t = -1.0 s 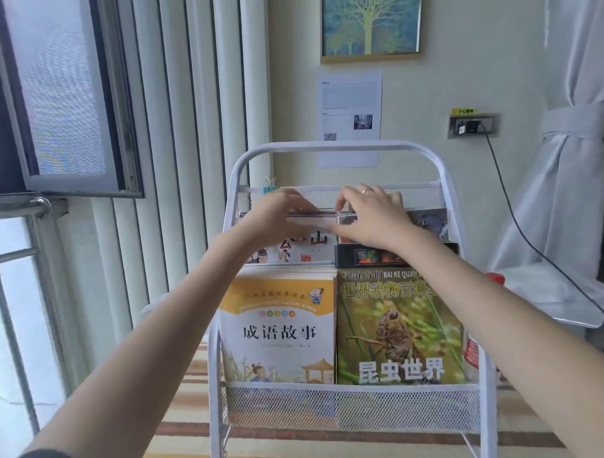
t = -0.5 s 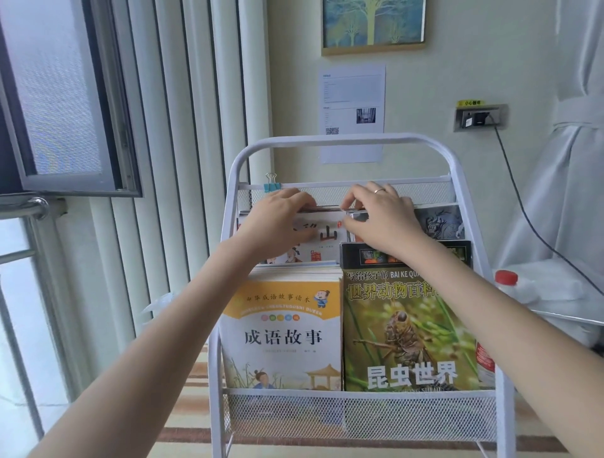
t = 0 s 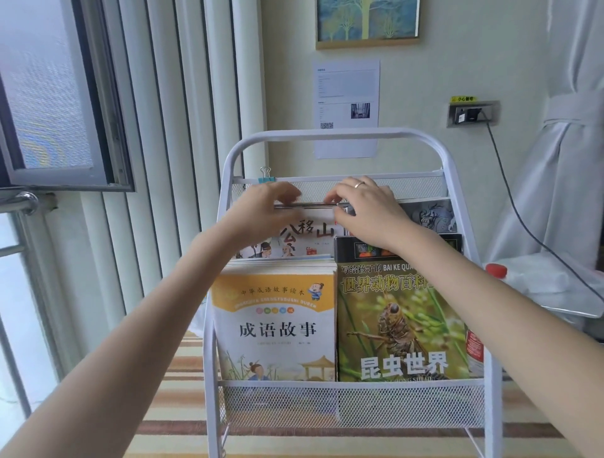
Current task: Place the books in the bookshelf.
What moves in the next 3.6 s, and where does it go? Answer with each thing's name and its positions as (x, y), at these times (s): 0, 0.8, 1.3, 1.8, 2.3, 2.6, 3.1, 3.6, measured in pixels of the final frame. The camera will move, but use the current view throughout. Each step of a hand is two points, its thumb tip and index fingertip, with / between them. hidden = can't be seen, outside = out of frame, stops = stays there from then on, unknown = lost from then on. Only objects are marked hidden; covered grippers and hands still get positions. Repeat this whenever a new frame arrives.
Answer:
left hand: (299, 210)/(299, 196) (225, 200)/(236, 209) (329, 217)/(330, 217) (328, 208)/(333, 209) (315, 239)/(311, 247) (309, 254)/(305, 253) (232, 278)/(215, 249) (258, 275)/(257, 257)
right hand: (334, 204)/(325, 201) (325, 196)/(313, 187) (337, 211)/(341, 206) (368, 191)/(360, 195) (376, 249)/(376, 231) (338, 271)/(336, 233) (316, 297)/(336, 259) (319, 288)/(345, 251)

